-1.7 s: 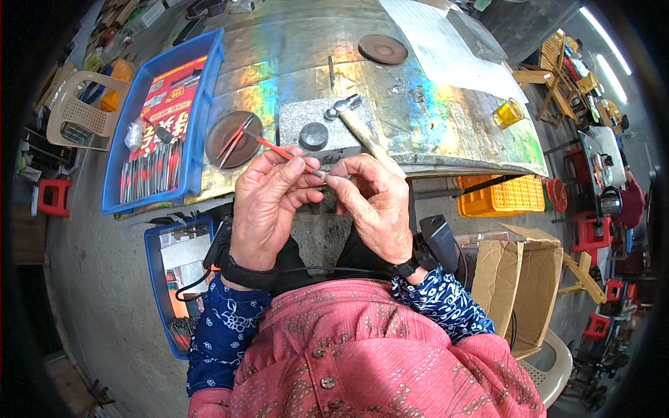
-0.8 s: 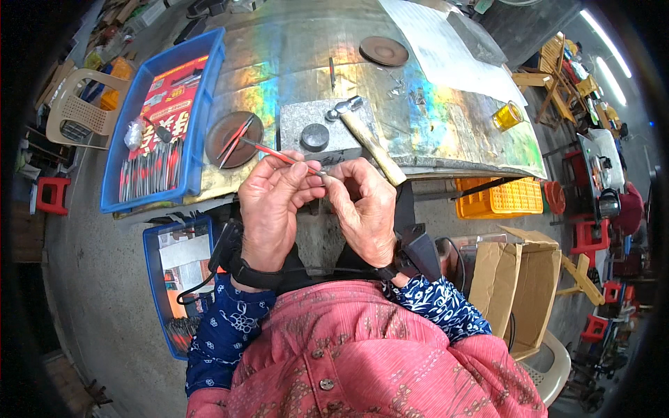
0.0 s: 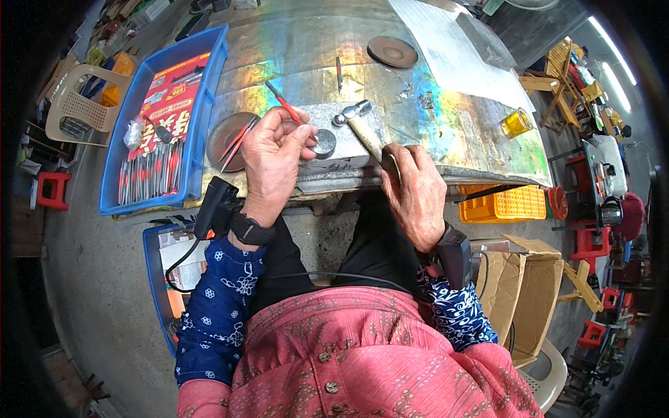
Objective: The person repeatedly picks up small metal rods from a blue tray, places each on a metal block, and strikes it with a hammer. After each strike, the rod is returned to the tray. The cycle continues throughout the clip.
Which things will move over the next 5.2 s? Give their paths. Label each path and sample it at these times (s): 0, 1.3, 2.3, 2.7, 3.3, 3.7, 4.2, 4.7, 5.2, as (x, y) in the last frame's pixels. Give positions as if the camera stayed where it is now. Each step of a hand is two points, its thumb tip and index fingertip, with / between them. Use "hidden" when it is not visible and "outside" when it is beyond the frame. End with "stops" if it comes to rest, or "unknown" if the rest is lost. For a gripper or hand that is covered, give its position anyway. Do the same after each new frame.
ball-peen hammer with wooden handle: (369, 140) (369, 138) (391, 94) (383, 97) (396, 105) (386, 136) (367, 138) stops
thin red and black metal rod: (292, 112) (311, 124) (328, 126) (329, 126) (328, 125) (259, 112) (241, 139) (241, 136) (238, 143)
left hand: (309, 125)/(307, 118) (317, 136)/(317, 129) (322, 138)/(322, 125) (323, 138)/(322, 127) (323, 138)/(323, 127) (269, 132)/(265, 117) (234, 158)/(230, 149) (234, 149)/(232, 145) (169, 169)/(168, 167)
right hand: (386, 171)/(392, 147) (381, 172)/(390, 143) (439, 163)/(446, 123) (426, 156)/(429, 123) (428, 152)/(430, 131) (405, 163)/(410, 139) (385, 173)/(389, 140) stops

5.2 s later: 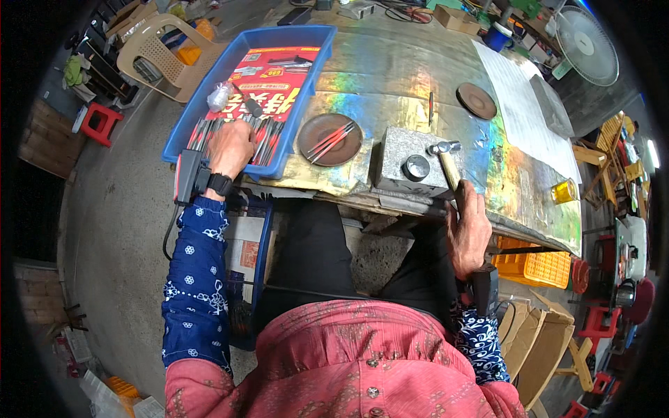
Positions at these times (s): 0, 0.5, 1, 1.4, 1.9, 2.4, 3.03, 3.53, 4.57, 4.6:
thin red and black metal rod: hidden hidden hidden hidden (243, 123) (243, 121) (250, 101) (375, 147) (382, 169) (381, 170)
tiny metal tip: hidden hidden hidden hidden hidden hidden (482, 172) (447, 199) (414, 204) (413, 204)
left hand: (249, 142)/(249, 140) (246, 139)/(246, 137) (244, 135)/(239, 132) (240, 129)/(240, 123) (239, 131)/(239, 125) (240, 127)/(239, 122) (264, 112)/(263, 103) (389, 165)/(391, 155) (394, 180)/(396, 171) (394, 180)/(396, 171)
right hand: (451, 205)/(465, 179) (451, 205)/(465, 179) (473, 183)/(478, 175) (477, 160)/(477, 151) (474, 155)/(477, 155) (480, 161)/(484, 160) (483, 178)/(483, 169) (457, 204)/(453, 196) (420, 212)/(425, 202) (420, 212)/(425, 202)

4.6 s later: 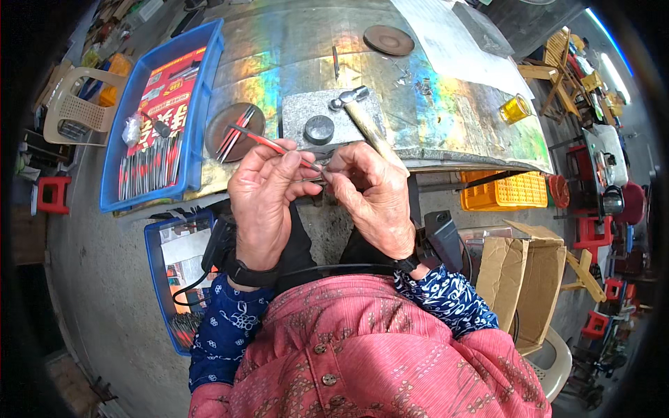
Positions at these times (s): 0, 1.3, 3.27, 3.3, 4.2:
ball-peen hammer with wooden handle: (368, 129) (368, 129) (402, 93) (404, 92) (391, 82)
thin red and black metal rod: (274, 147) (275, 124) (323, 116) stops
tiny metal tip: (323, 170) (313, 149) hidden hidden hidden
left hand: (290, 153)/(293, 142) (293, 131)/(293, 124) (322, 125)/(318, 116) stops
right hand: (335, 176)/(335, 164) (354, 155)/(359, 150) (413, 138)/(420, 114) (421, 136)/(428, 112) (434, 143)/(432, 104)

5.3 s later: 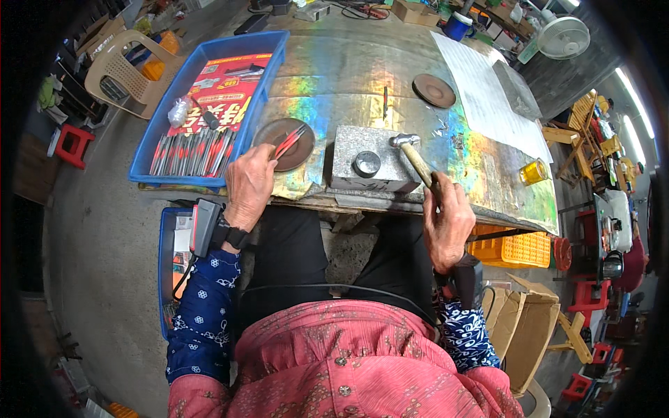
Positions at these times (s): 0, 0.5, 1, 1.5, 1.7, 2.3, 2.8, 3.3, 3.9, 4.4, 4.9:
ball-peen hammer with wooden handle: (418, 165) (405, 166) (403, 165) (401, 163) (401, 164) (412, 171) stops
thin red and black metal rod: hidden hidden hidden hidden hidden hidden (209, 139) (201, 115) (326, 130) (334, 143) (339, 163)
tiny metal tip: hidden hidden hidden hidden hidden hidden hidden hidden hidden (415, 186) (375, 196)
left hand: (278, 160)/(274, 146) (284, 152)/(281, 153) (229, 134)/(227, 129) (214, 151)/(212, 148) (210, 150)/(209, 150) (206, 151)/(202, 144) (205, 145)/(201, 143) (206, 126)/(200, 122) (336, 145)/(336, 137) (346, 159)/(345, 151) (350, 173)/(356, 165)
right hand: (431, 193)/(438, 174) (411, 198)/(422, 171) (412, 197)/(423, 171) (411, 199)/(423, 171) (412, 195)/(424, 174) (436, 151)/(439, 145) (431, 138)/(434, 138) (433, 147)/(437, 148) (442, 172)/(443, 167) (419, 194)/(420, 185) (385, 206)/(384, 191)

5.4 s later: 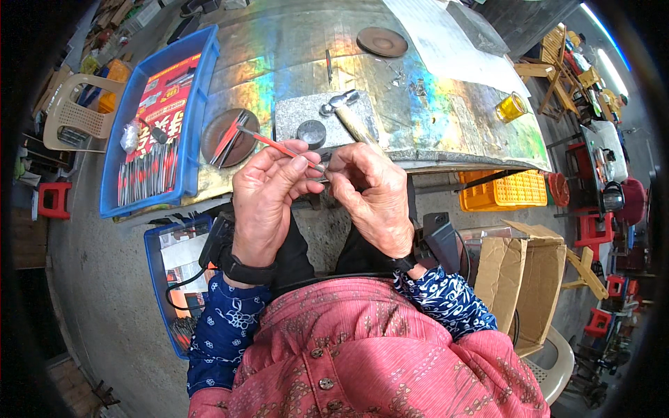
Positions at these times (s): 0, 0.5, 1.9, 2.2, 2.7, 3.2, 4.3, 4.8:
ball-peen hammer with wooden handle: (355, 129) (355, 129) (356, 128) (358, 128) (386, 99) (358, 91) (383, 108) (364, 125)
thin red and black metal rod: (279, 147) (278, 152) (287, 110) (306, 117) (314, 117) (318, 118) (281, 102) (213, 136)
tiny metal tip: (324, 170) (319, 171) (309, 134) hidden hidden hidden hidden hidden
left hand: (297, 159)/(303, 143) (296, 163)/(303, 148) (303, 123)/(303, 116) (308, 129)/(309, 119) (313, 129)/(313, 119) (312, 131)/(313, 119) (294, 118)/(299, 107) (217, 153)/(215, 142)
right hand: (335, 173)/(334, 165) (329, 179)/(335, 172) (370, 163)/(376, 133) (375, 160)/(378, 128) (415, 150)/(425, 112) (408, 138)/(405, 104) (410, 141)/(411, 119) (388, 157)/(387, 127)

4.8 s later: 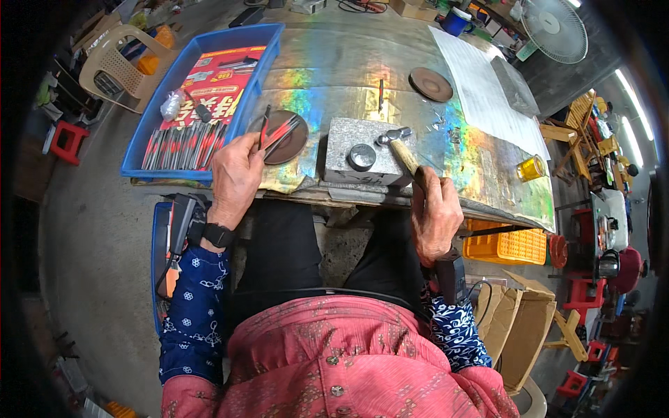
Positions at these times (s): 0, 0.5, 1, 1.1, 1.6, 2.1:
thin red and black metal rod: (263, 131) (281, 131) (275, 136) (275, 136) hidden hidden
left hand: (264, 148)/(264, 136) (269, 152)/(272, 151) (246, 133)/(246, 127) (225, 131)/(222, 127) (205, 141)/(204, 139) (210, 147)/(205, 140)

